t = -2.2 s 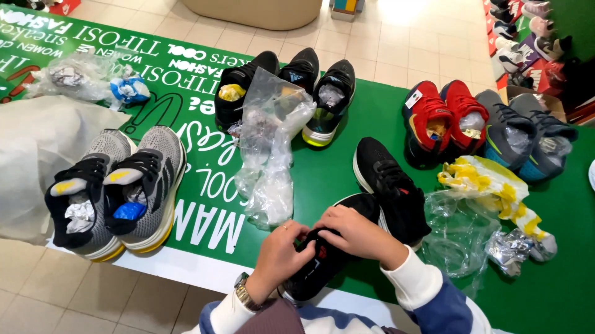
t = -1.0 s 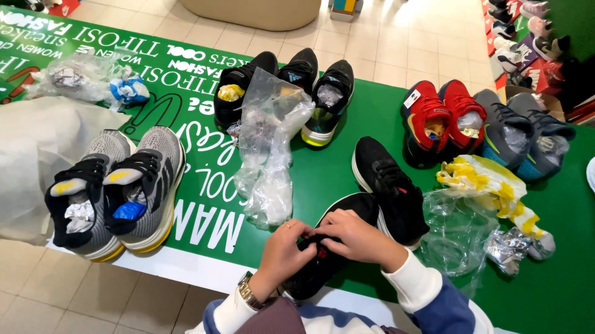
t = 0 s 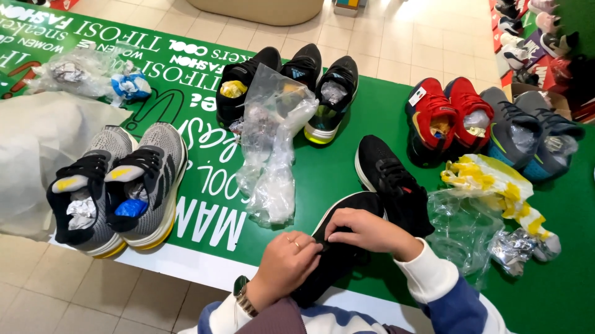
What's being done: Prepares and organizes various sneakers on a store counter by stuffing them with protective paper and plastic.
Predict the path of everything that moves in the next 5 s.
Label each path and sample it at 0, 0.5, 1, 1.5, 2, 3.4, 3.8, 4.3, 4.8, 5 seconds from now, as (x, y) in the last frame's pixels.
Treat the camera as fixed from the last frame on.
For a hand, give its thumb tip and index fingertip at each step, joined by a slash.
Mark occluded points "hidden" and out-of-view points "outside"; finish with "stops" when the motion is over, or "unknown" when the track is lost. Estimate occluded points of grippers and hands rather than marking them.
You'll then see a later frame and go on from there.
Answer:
black sneaker with white sole: (335, 247) (333, 246) (334, 246) (333, 247) (334, 247) (331, 245) (335, 244) (336, 243) (337, 246) (334, 235)
left hand: (317, 256)/(319, 248) (319, 254)/(316, 246) (318, 248)/(313, 238) (314, 246)/(312, 239) (316, 244)/(313, 234) (309, 236)/(309, 229) (313, 238)/(314, 230) (313, 239)/(315, 230) (321, 245)/(324, 230) (309, 238)/(314, 226)
right hand: (332, 240)/(329, 238) (326, 239)/(325, 235) (325, 235)/(323, 233) (330, 246)/(322, 236) (328, 242)/(320, 233) (436, 276)/(425, 258) (319, 245)/(330, 243) (320, 267)/(327, 265) (328, 278)/(345, 276) (352, 255)/(361, 257)

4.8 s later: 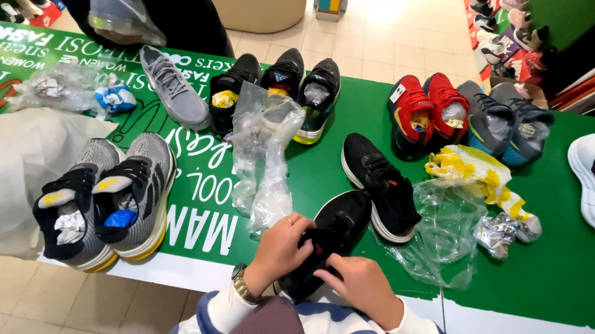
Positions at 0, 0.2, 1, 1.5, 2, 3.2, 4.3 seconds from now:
black sneaker with white sole: (326, 242) (322, 232) (321, 229) (323, 229) (328, 229) (322, 211) (318, 228)
left hand: (310, 243)/(312, 228) (298, 236)/(302, 224) (310, 249)/(308, 243) (348, 253)/(332, 240) (340, 243)/(337, 235) (330, 231)/(328, 226) (311, 249)/(301, 243)
right hand: (319, 275)/(336, 271) (342, 250)/(350, 252) (333, 245)/(339, 238) (390, 230)/(372, 232) (354, 240)/(350, 233) (332, 244)/(335, 220) (341, 249)/(345, 244)

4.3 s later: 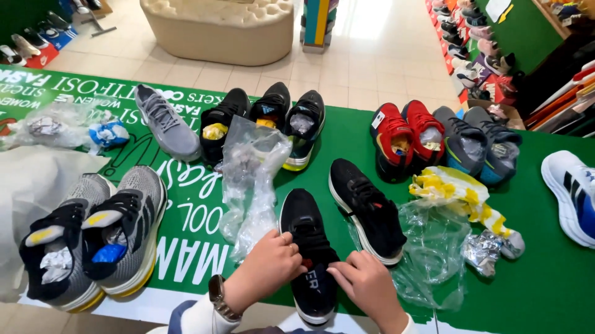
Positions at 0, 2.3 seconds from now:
right hand: (331, 272)/(335, 267) outside

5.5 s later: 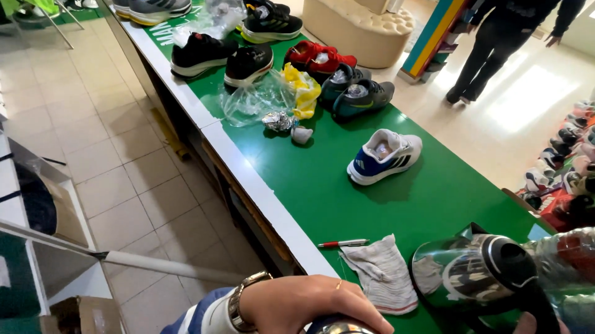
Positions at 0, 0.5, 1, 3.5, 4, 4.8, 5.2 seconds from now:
metal mate cup: (337, 328) (317, 330) (402, 299) (429, 297) (367, 317) (349, 298) (536, 323)
left hand: outside/(363, 321) outside/(361, 318) (346, 332)/(377, 284) (332, 330)/(384, 296) (328, 298)/(341, 290) (327, 277)/(337, 277) outside/(433, 303)

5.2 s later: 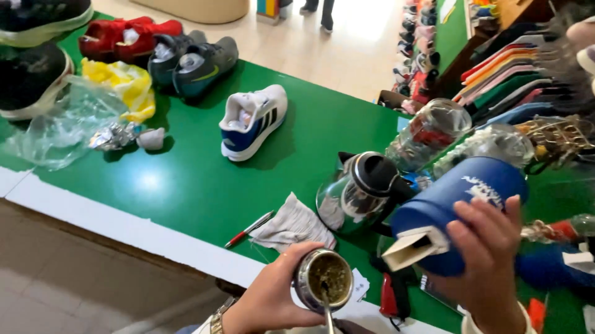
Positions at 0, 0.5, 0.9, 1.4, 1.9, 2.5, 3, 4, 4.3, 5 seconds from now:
metal mate cup: (323, 280) (317, 279) (310, 275) (279, 251) (292, 251) (296, 248) (278, 248) (270, 230) stops
metal mate straw: (327, 311) (327, 312) (319, 309) (286, 280) (299, 281) (325, 244) (294, 266) (296, 237) stops
steel electric kettle with black handle: (358, 193) (358, 193) (358, 193) (358, 193) (358, 193) (358, 193) (358, 193) (349, 209) (343, 215) (347, 214)
blue Stanley yerba container: (457, 213) (390, 198) (386, 222) (484, 198) (438, 191) (429, 192) stops
left hand: (327, 317)/(320, 241) (321, 323)/(314, 245) (317, 313)/(308, 240) (291, 276)/(271, 223) (303, 282)/(284, 223) (305, 276)/(287, 222) (293, 277)/(272, 221) (283, 255)/(256, 209) stops
right hand: (420, 252)/(462, 223) (363, 266)/(342, 263) (370, 262)/(383, 213) (472, 203)/(532, 184) (432, 208)/(462, 189) (330, 248)/(330, 237) (392, 213)/(419, 192) (387, 188)/(397, 150) (369, 201)/(377, 159) (375, 202)/(383, 157)

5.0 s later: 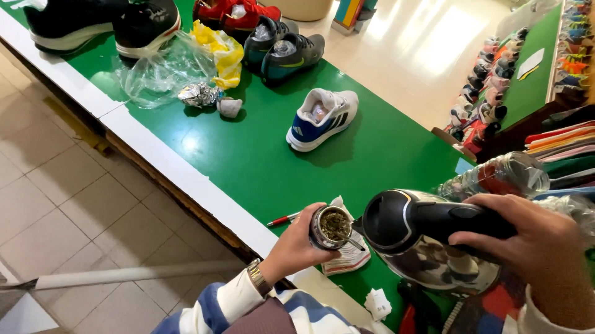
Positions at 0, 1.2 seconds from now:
steel electric kettle with black handle: (426, 239) (414, 236)
right hand: (455, 238)/(478, 198) (475, 257)/(492, 261)

